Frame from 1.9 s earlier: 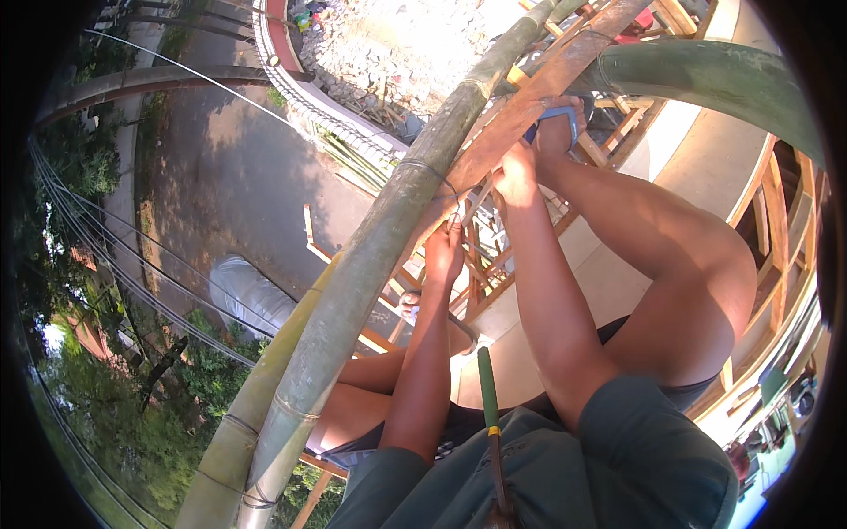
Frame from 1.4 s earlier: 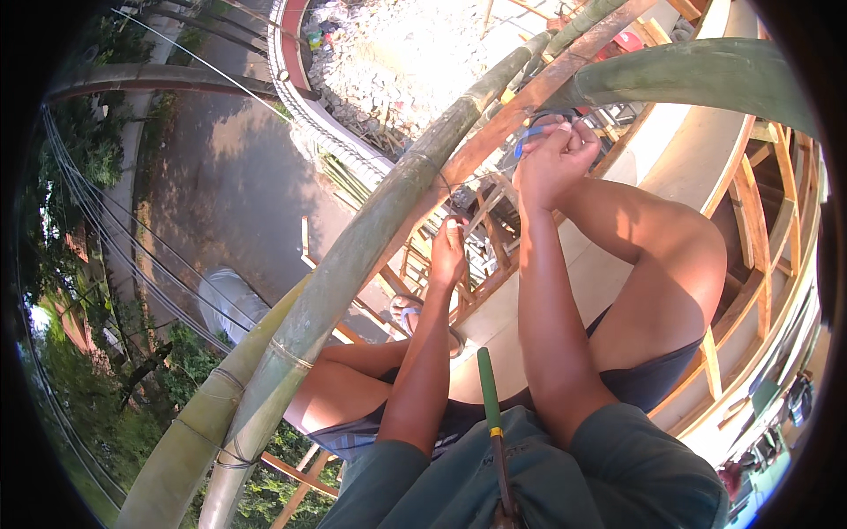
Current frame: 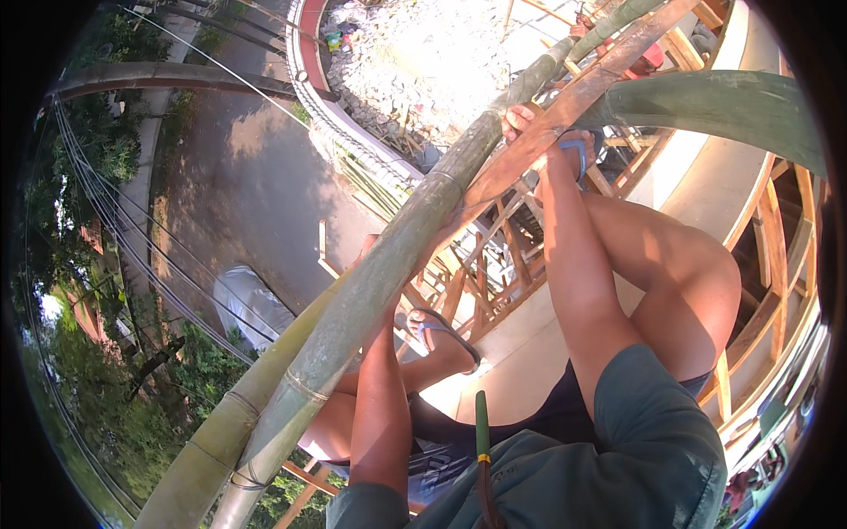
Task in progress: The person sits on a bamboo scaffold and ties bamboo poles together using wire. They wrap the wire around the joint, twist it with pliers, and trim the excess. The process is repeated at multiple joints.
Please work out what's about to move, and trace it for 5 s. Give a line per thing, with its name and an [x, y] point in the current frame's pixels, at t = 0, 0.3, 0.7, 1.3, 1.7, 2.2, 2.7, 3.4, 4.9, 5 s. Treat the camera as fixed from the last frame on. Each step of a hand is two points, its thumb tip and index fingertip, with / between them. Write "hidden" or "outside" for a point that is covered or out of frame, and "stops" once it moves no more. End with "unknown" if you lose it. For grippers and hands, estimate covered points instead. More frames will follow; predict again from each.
thin metal tie wire: [453, 181] [455, 184] [460, 182] [456, 189] [460, 197] [456, 206] [460, 215] [459, 224] [469, 220] [469, 216]
left hand: [387, 244]/[381, 236] [382, 161]/[379, 165] [394, 165]/[407, 174] [363, 192]/[366, 179] [455, 285]/[450, 277] [426, 172]/[430, 165] [440, 148]/[449, 140] [448, 134]/[461, 128] [426, 153]/[438, 147] [420, 159]/[431, 152]
right hand: [507, 112]/[506, 110] [491, 118]/[489, 117] [500, 113]/[497, 111] [512, 109]/[510, 107] [499, 107]/[497, 105] [499, 112]/[497, 111] [509, 118]/[510, 111] [496, 126]/[490, 120] [559, 155]/[543, 146] [553, 162]/[539, 151]

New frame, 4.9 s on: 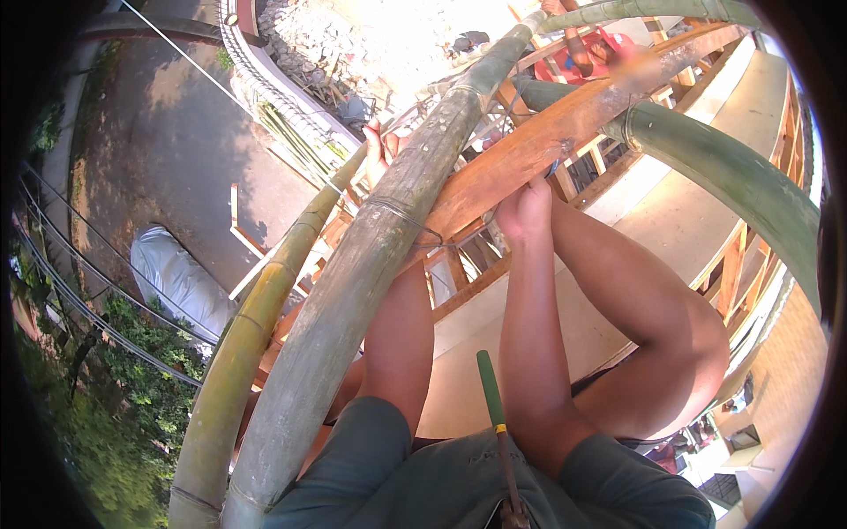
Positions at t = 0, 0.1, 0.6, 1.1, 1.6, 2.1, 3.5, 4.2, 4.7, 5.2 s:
thin metal tie wire: [410, 218] [411, 213] [422, 208] [417, 213] [423, 203] [445, 183] [413, 177] [407, 177] [414, 184] [427, 174]
left hand: [363, 129]/[379, 122] [354, 136]/[369, 127] [365, 126]/[382, 119] [370, 128]/[387, 114] [363, 135]/[380, 123] [353, 156]/[363, 141] [396, 179]/[394, 160] [399, 186]/[393, 182] [415, 197]/[406, 190] [432, 194]/[421, 187]
right hand: [532, 154]/[511, 138] [523, 163]/[506, 144] [487, 157]/[482, 136] [479, 151]/[476, 142] [578, 79]/[573, 109] [389, 109]/[402, 123] [409, 224]/[406, 218] [441, 207]/[438, 198] [429, 195]/[422, 184] [436, 236]/[436, 231]

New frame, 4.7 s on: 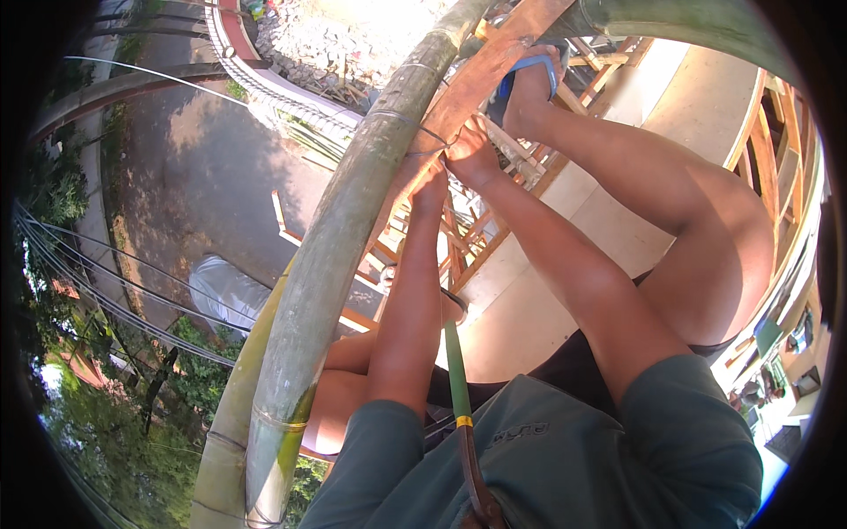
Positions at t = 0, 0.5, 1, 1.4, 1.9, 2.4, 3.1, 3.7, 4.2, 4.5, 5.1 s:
thin metal tie wire: [431, 135] [439, 121] [425, 119] [428, 122] [434, 124] [435, 119] [424, 133] [411, 189] [412, 197] [414, 131] [302, 12]
left hand: [435, 147]/[428, 145] [445, 135]/[439, 137] [427, 135]/[448, 149] [430, 143]/[444, 157] [428, 146]/[445, 159] [423, 153]/[436, 151] [433, 160]/[448, 161] [381, 174]/[395, 145] [360, 177]/[378, 179] [351, 192]/[364, 196] [291, 167]/[269, 162]
right hand: [446, 141]/[437, 131] [462, 177]/[462, 174] [458, 187]/[455, 191] [475, 108]/[462, 98] [468, 100]/[458, 94] [466, 109]/[464, 102] [447, 117]/[441, 119] [452, 223]/[459, 216] [445, 201]/[450, 195] [512, 119]/[522, 146] outside

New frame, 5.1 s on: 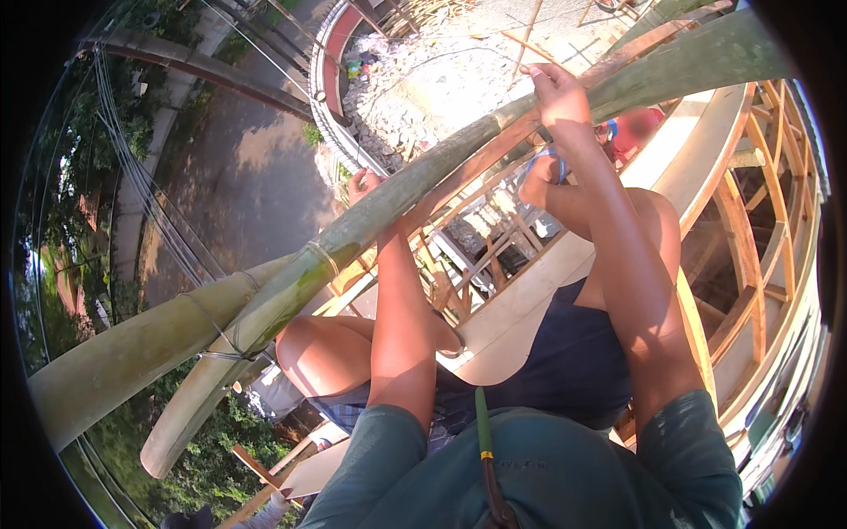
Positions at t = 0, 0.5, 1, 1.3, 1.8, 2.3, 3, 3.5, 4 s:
thin metal tie wire: [423, 73] [434, 105] [440, 51] [443, 33] [453, 115] [472, 174] [499, 198] [485, 179] [485, 184]
left hand: [374, 169]/[359, 163] [431, 183]/[423, 174] [411, 152]/[405, 153] [355, 118]/[351, 120] [395, 185]/[394, 177] [450, 219]/[439, 221] [487, 176]/[501, 194] [486, 182]/[495, 191] [484, 183]/[496, 193]
right hand: [531, 71]/[522, 73] [525, 104]/[518, 103] [542, 62]/[532, 56] [566, 42]/[550, 36] [514, 105]/[509, 109] [516, 117]/[518, 123] [526, 199]/[524, 202] [506, 214]/[505, 212] [512, 196]/[519, 210]

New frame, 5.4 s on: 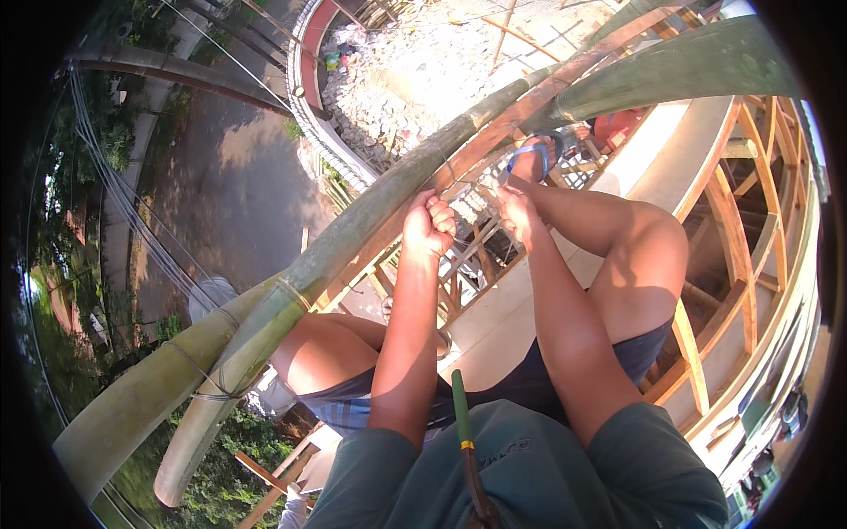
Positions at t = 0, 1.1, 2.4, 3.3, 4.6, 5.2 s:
left hand: [433, 188]/[423, 207] [460, 196]/[473, 215] [473, 202]/[487, 215] [474, 178]/[489, 179] [449, 187]/[449, 202] [464, 185]/[475, 195]
right hand: [495, 182]/[496, 194] [457, 134]/[455, 143] [482, 170]/[481, 165] [460, 205]/[482, 207] [487, 106]/[508, 96] [494, 184]/[492, 181]

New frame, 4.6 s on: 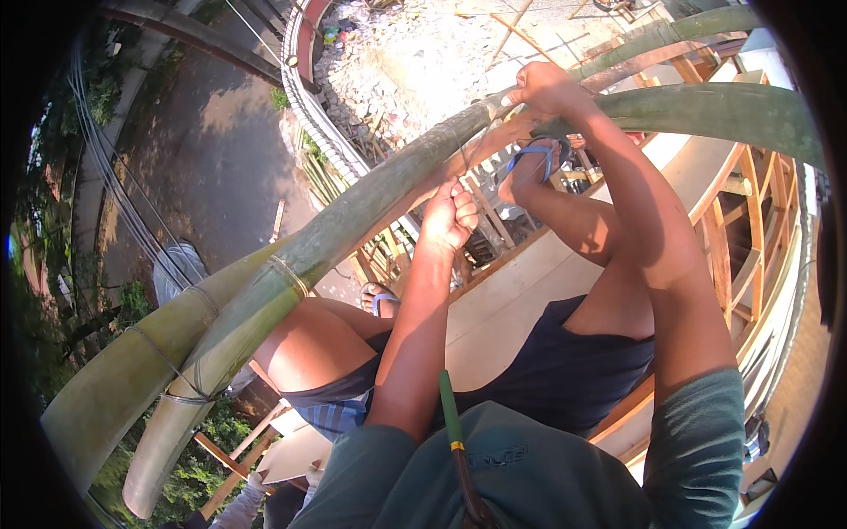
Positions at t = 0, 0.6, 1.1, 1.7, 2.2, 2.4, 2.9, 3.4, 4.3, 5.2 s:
thin metal tie wire: [466, 156] [470, 159] [472, 156] [466, 154] [490, 182] [486, 191] [466, 157] [457, 165] [455, 187] [465, 183]
left hand: [454, 177]/[454, 193] [470, 178]/[480, 189] [478, 157]/[492, 161] [468, 175]/[477, 184] [461, 174]/[460, 181] [462, 175]/[458, 182] [461, 180]/[463, 195] [468, 169]/[467, 171] [445, 191]/[445, 205] [453, 182]/[450, 198]
right hand: [509, 101]/[532, 96] [502, 181]/[501, 178] [489, 213]/[486, 187] [477, 128]/[493, 117] [505, 176]/[514, 189] [507, 195]/[511, 209] [478, 127]/[498, 119] [479, 207]/[478, 215] [430, 239]/[432, 232] [479, 171]/[474, 168]

